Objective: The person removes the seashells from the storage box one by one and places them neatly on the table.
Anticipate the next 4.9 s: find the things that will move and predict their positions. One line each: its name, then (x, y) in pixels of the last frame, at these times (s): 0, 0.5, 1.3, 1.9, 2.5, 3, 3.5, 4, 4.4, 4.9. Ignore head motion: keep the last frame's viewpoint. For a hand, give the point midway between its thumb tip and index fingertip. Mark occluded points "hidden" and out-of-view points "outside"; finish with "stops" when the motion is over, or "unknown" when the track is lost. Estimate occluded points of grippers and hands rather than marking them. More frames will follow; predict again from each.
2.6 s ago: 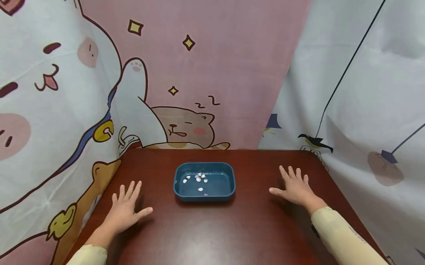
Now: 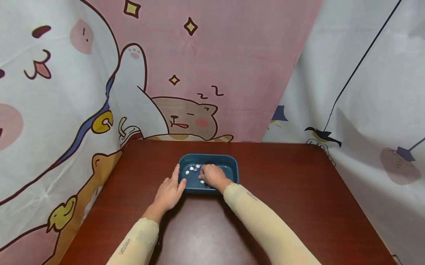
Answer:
small white seashell: hidden hidden hidden hidden hidden (197, 170) (203, 165) (222, 147) (229, 152) hidden
right hand: (205, 177) (203, 170) (203, 169) (202, 170) (201, 169) (200, 170) (206, 164) (226, 148) (234, 151) (237, 155)

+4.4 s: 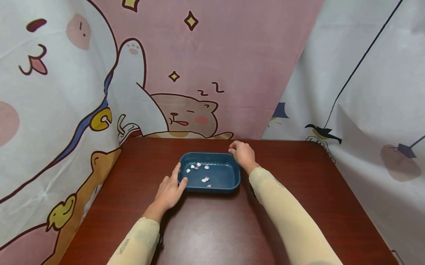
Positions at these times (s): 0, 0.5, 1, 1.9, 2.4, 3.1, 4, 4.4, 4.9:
right hand: (235, 149) (237, 152) (240, 159) (242, 150) (220, 164) (220, 173) (195, 178) (196, 173) (199, 176)

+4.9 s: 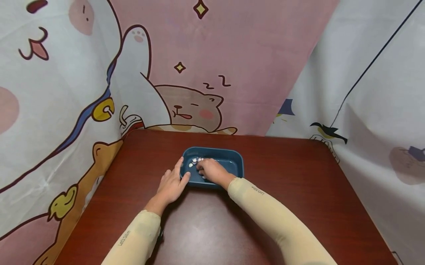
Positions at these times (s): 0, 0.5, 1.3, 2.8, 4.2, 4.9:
small white seashell: hidden hidden (199, 171) (238, 149) hidden hidden
right hand: (202, 171) (202, 172) (202, 173) (242, 148) (244, 148) (248, 144)

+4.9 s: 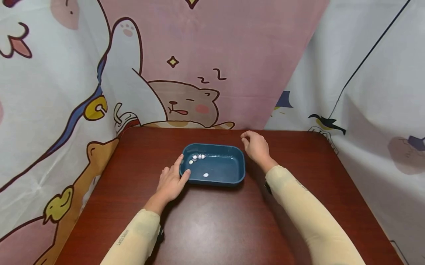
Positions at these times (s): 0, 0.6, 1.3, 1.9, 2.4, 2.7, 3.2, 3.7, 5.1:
right hand: (245, 139) (217, 161) (204, 170) (192, 174) (196, 175) (200, 175) (204, 178) (206, 174) (220, 157)

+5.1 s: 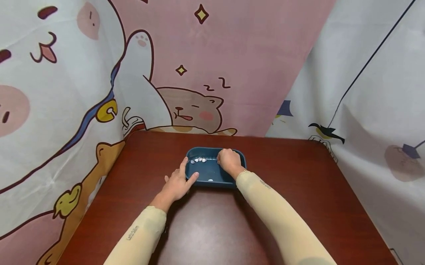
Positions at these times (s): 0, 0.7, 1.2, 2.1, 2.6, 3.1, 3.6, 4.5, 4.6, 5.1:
right hand: (222, 161) (216, 163) (209, 176) (204, 184) (204, 183) (207, 180) (212, 177) (227, 173) (229, 174) (218, 183)

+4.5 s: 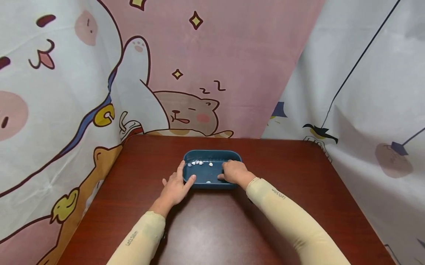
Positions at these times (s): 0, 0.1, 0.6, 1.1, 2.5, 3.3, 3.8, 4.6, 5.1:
right hand: (224, 174) (226, 175) (215, 184) (198, 168) (206, 162) (225, 117) (227, 121) (215, 130) (233, 151)

